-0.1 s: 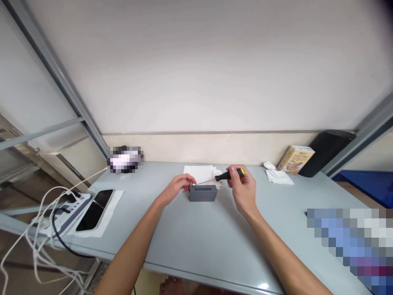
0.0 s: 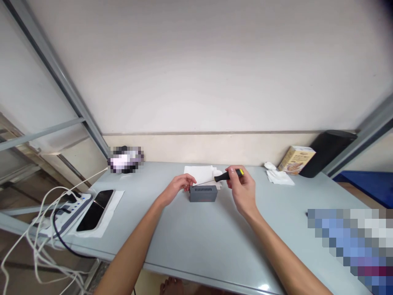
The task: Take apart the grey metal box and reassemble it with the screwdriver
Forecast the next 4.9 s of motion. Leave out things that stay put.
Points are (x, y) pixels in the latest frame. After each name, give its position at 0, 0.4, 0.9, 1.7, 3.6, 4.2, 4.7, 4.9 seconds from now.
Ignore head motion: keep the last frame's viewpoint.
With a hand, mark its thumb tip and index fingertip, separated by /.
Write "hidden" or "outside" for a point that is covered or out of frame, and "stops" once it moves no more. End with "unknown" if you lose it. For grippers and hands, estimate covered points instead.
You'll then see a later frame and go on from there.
black and yellow screwdriver: (225, 176) (222, 177) (220, 178) (225, 176) hidden hidden (216, 260) (233, 183)
left hand: (189, 185)/(195, 185) (191, 186)/(196, 185) (193, 186)/(194, 188) (194, 188)/(196, 187) (203, 194)/(200, 188) (203, 195)/(200, 189) stops

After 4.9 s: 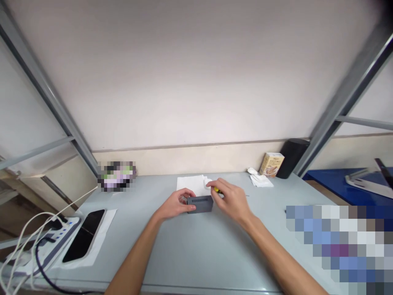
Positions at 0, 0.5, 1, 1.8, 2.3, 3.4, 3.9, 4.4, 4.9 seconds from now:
black and yellow screwdriver: (223, 192) (236, 190) (239, 189) (225, 214) (221, 213) (226, 204) (223, 194) (219, 188) (216, 190)
left hand: (198, 209)/(195, 199) (193, 199)/(192, 201) (193, 199)/(193, 204) (192, 200)/(194, 204) (191, 199)/(194, 203) (196, 202)/(200, 205) (198, 203)/(201, 205) (177, 190)/(180, 190) (181, 191)/(183, 190)
right hand: (215, 190)/(207, 189) (237, 177)/(234, 177) (245, 177)/(239, 179) (227, 202)/(226, 212) (224, 201)/(222, 210) (229, 188)/(229, 201) (228, 182)/(224, 190) (224, 181)/(220, 185) (221, 183)/(216, 187)

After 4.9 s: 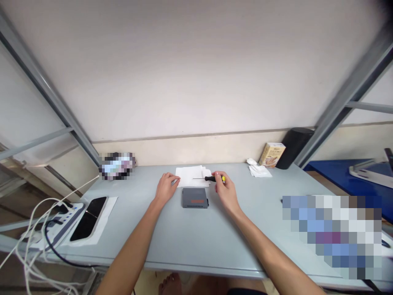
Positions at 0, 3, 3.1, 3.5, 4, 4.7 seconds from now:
grey metal box: (195, 197) (195, 197) (195, 197) (196, 198) (196, 199) (198, 205)
right hand: (216, 172)/(212, 177) (223, 172)/(219, 180) stops

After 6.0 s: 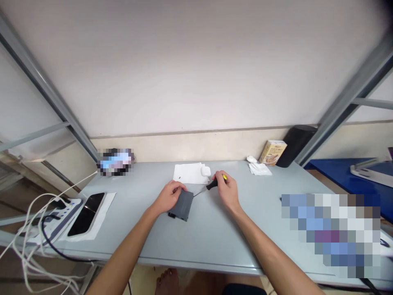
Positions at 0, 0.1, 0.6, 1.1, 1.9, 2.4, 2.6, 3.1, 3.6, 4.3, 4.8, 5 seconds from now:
grey metal box: (182, 205) (182, 205) (183, 204) (187, 198) (186, 198) (187, 203) (186, 199) (186, 199) (186, 199) (187, 200) (187, 203) (187, 203)
black and yellow screwdriver: (213, 184) (213, 186) (213, 185) (215, 185) (213, 189) (219, 180) (220, 180) stops
left hand: (180, 187)/(186, 192) (180, 187)/(186, 192) (180, 187)/(186, 191) (186, 186)/(194, 188) (185, 184)/(192, 187) (197, 193)/(198, 194) (196, 191)/(196, 194) (185, 179)/(179, 188) (189, 173)/(189, 175) (195, 191)/(198, 189) stops
right hand: (217, 173)/(215, 182) (216, 174)/(214, 183) (216, 174)/(214, 183) (219, 173)/(218, 182) (214, 175)/(213, 186) (225, 168)/(222, 176) (226, 168)/(223, 176) (230, 169)/(226, 175) stops

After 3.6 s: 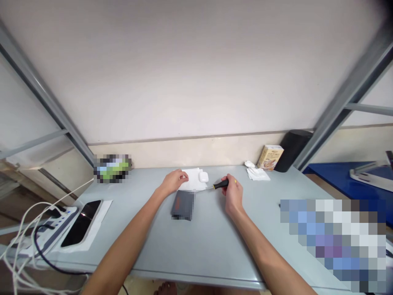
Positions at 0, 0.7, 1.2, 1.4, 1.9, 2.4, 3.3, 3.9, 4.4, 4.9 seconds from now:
grey metal box: (183, 205) (184, 208) (183, 211) stops
left hand: (186, 179)/(187, 180) (192, 198)/(195, 196) stops

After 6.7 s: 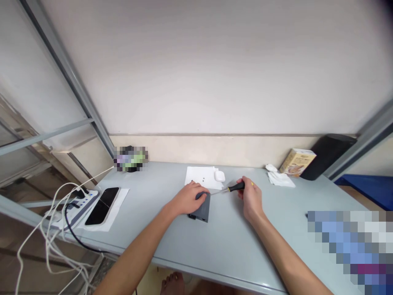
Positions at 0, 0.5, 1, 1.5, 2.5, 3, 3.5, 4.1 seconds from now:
left hand: (205, 195)/(210, 196) (205, 195)/(210, 196) (204, 195)/(209, 197) (204, 195)/(209, 197) (204, 195)/(208, 197) (204, 195)/(208, 197) (204, 195)/(209, 197) (194, 231)/(208, 198)

